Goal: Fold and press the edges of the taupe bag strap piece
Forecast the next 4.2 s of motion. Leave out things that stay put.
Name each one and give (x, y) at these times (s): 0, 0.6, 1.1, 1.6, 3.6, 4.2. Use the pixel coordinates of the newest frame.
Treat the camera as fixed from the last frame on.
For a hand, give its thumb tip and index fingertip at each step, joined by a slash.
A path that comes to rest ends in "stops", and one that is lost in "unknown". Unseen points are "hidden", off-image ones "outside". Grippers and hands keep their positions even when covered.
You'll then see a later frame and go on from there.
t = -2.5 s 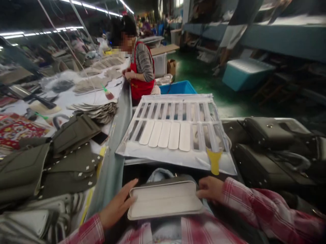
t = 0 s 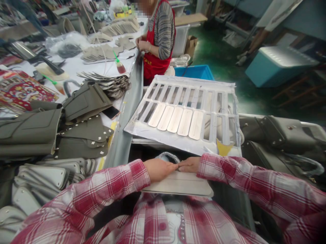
taupe bag piece with cream panel: (177, 184) (172, 183) (171, 182) (174, 180) (172, 192) (168, 183)
right hand: (180, 170)/(173, 169) (163, 168)/(159, 169) (150, 168)/(148, 167) (169, 168)/(163, 165) (211, 204)/(209, 215) (205, 194)/(206, 206)

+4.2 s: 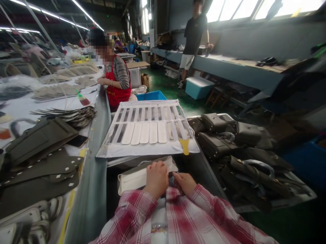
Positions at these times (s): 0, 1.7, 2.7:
taupe bag piece with cream panel: (145, 177) (149, 170) (144, 173)
left hand: (167, 172)/(166, 172) (146, 178)/(146, 180) (131, 184)/(130, 186)

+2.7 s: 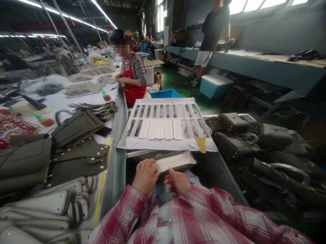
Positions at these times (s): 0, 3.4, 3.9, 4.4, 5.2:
taupe bag piece with cream panel: (168, 164) (190, 162) (184, 164) (176, 167) (171, 170)
yellow plastic scraper: (201, 144) hidden hidden hidden (195, 163)
left hand: (157, 172)/(156, 174) (190, 165)/(185, 153) unknown

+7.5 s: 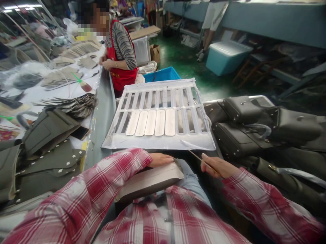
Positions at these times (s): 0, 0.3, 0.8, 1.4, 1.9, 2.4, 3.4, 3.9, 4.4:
taupe bag piece with cream panel: (149, 182) (173, 173) (176, 173) (147, 170) (145, 169) (145, 169) (168, 172) (169, 173) (156, 183)
yellow plastic scraper: (203, 161) (202, 189) (192, 178) (187, 176) (183, 177) (185, 180) (196, 148) (196, 156) (177, 162)
left hand: (174, 159)/(175, 161) (180, 179)/(176, 157) (175, 180)/(177, 153) (174, 179)/(178, 153) (174, 193)/(177, 157) (172, 186)/(171, 154) (172, 187)/(170, 161) (172, 187)/(168, 159) (144, 187)/(142, 163)
right hand: (202, 153)/(204, 170) (197, 184)/(196, 183) (187, 175)/(188, 174) (181, 171)/(184, 173) (180, 171)/(181, 174) (182, 170)/(185, 173) (184, 147)/(184, 148) (182, 154)/(182, 153) (166, 162)/(164, 164)

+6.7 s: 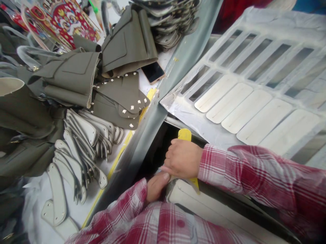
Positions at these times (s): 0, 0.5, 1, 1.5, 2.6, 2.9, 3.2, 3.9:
taupe bag piece with cream panel: (216, 211) (217, 229) (201, 218) (213, 239) (241, 238) (242, 234) (244, 235) (232, 221)
yellow plastic scraper: (188, 159) (204, 187) outside outside (171, 220) (174, 218) (176, 215) (185, 222)
left hand: (167, 174)/(177, 175) (177, 182)/(189, 172) (170, 179)/(181, 176) (158, 181)/(177, 173) (177, 175)/(187, 175) (182, 175)/(188, 173) (193, 186)/(189, 170) (208, 192)/(199, 176)
right hand: (161, 170)/(172, 166) (178, 173)/(182, 172) outside outside/(172, 237) (168, 224)/(159, 224) (173, 223)/(162, 221) (169, 212)/(163, 212) (177, 229)/(169, 224)

